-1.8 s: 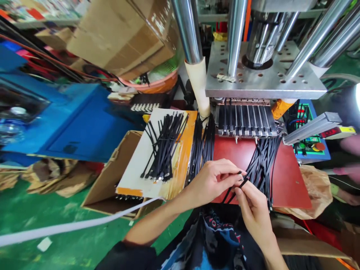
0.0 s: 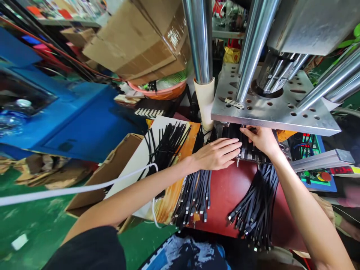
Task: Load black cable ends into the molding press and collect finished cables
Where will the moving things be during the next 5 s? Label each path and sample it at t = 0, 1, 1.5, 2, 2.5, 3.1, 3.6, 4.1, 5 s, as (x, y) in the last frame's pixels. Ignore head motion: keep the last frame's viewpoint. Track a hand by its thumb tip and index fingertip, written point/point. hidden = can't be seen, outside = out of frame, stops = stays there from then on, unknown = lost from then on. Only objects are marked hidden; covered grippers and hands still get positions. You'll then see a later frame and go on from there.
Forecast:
flat black cable: (232, 139) (238, 135) hidden hidden hidden (241, 139) stops
flat black cable: (238, 139) (245, 137) hidden hidden hidden (246, 139) stops
flat black cable: hidden hidden hidden hidden hidden hidden (213, 202) (227, 230) (241, 237)
flat black cable: hidden hidden hidden hidden hidden hidden hidden (227, 263) (249, 237)
left hand: (232, 161)/(240, 155) (247, 154)/(246, 136) (240, 128)/(239, 128) (240, 123)/(238, 124) (240, 120)/(240, 121) (206, 189)/(214, 176) (205, 249)/(212, 232) (233, 250)/(237, 249) (255, 219)/(259, 223)
right hand: (239, 128)/(244, 134) (255, 143)/(246, 132) (253, 126)/(246, 120) (258, 137)/(246, 127) (259, 144)/(246, 133) (240, 161)/(237, 152) (216, 229)/(216, 236) outside (246, 231)/(238, 234)

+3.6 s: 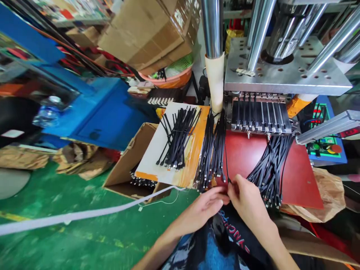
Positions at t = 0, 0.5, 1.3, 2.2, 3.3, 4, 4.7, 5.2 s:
flat black cable: (227, 167) (242, 183) (256, 178) (256, 114) (266, 111) stops
flat black cable: hidden (243, 212) (265, 180) (263, 113) (273, 111) (275, 111) (273, 112) (271, 113)
left hand: (224, 196)/(228, 189) (247, 197)/(250, 201) (267, 168)/(270, 172) (259, 113)/(258, 117) (259, 129)/(265, 126) (266, 137)/(268, 126) (266, 111)/(265, 105) (245, 122)/(242, 125)
right hand: (231, 189)/(231, 193) (235, 222)/(235, 237) (258, 182)/(251, 185) (263, 161)/(268, 172) (264, 103)/(270, 111) (266, 104)/(268, 109) (271, 99)/(262, 96) (282, 133)/(284, 131)

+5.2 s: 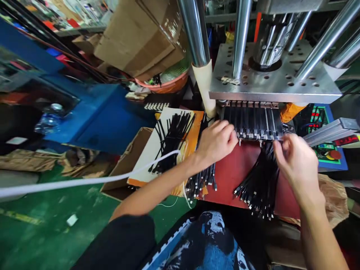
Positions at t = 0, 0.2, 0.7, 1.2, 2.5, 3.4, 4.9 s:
flat black cable: hidden hidden (220, 170) (239, 195) (241, 167) (267, 121) (267, 124)
flat black cable: hidden hidden (248, 177) (248, 183) (247, 168) (273, 122) (273, 125)
left hand: (234, 129)/(233, 131) (212, 157)/(210, 161) (227, 172)/(220, 178) (239, 211)/(234, 221) (261, 138)/(257, 147) (261, 140)/(267, 132) (268, 103)/(266, 106)
right hand: (273, 140)/(275, 137) (266, 176)/(271, 183) (252, 192)/(252, 201) (244, 187)/(239, 184) (234, 184)/(242, 196) (266, 112)/(269, 119) (271, 97)/(266, 95)

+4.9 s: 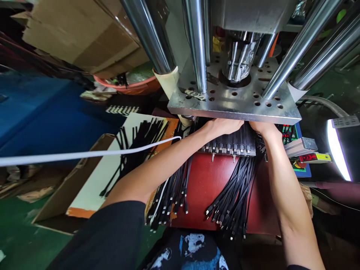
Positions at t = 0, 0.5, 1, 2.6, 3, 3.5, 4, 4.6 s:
flat black cable: hidden hidden hidden hidden hidden (253, 191) (255, 190) (266, 196)
left hand: (244, 119)/(242, 120) (193, 240)/(208, 224) (182, 217)/(184, 224) (204, 253)/(210, 234) (219, 214)/(222, 202) (213, 211)/(221, 204) (215, 213)/(222, 206) (214, 212)/(222, 211)
right hand: (247, 111)/(243, 108) (277, 183)/(279, 165) (252, 225)/(251, 227) (293, 234)/(290, 221) (264, 194)/(257, 190) (251, 202)/(249, 207) (256, 188)/(256, 188) (264, 198)/(261, 196)

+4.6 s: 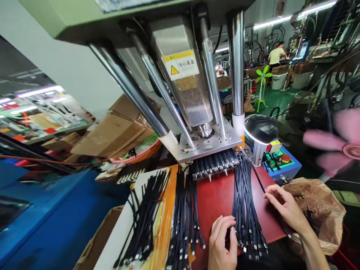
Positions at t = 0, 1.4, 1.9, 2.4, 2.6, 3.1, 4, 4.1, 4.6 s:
flat black cable: (265, 193) (277, 214) (252, 167) (251, 175) (263, 180) (252, 186) (251, 180) (254, 190) (255, 201)
right hand: (266, 195)/(266, 197) (265, 193)/(264, 192) (254, 184)/(255, 186) (252, 180)/(253, 182) (260, 186)/(261, 186) (249, 186)/(251, 188) (250, 189)/(255, 194) (253, 195)/(261, 202) (255, 196)/(259, 201)

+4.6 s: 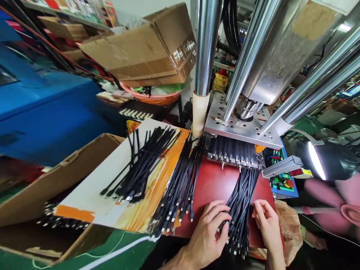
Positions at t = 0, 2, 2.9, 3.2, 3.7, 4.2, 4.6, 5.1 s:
bunch of molded black cables: (232, 151) (221, 263) (147, 160) stops
flat black cable: hidden hidden hidden hidden (203, 216) (224, 224) (227, 224) (218, 219)
flat black cable: hidden hidden hidden hidden hidden hidden (234, 224) (226, 223)
left hand: (224, 223)/(232, 223) outside (115, 200)/(124, 178) (128, 232)/(144, 214) (207, 236)/(215, 249) (228, 228)/(232, 238) (220, 251)/(225, 245) (235, 204)/(235, 209)
right hand: (254, 203)/(252, 207) outside (151, 152)/(165, 154) (195, 215)/(201, 216) (229, 238)/(238, 255) outside (221, 222)/(215, 221) (225, 223)/(214, 218)

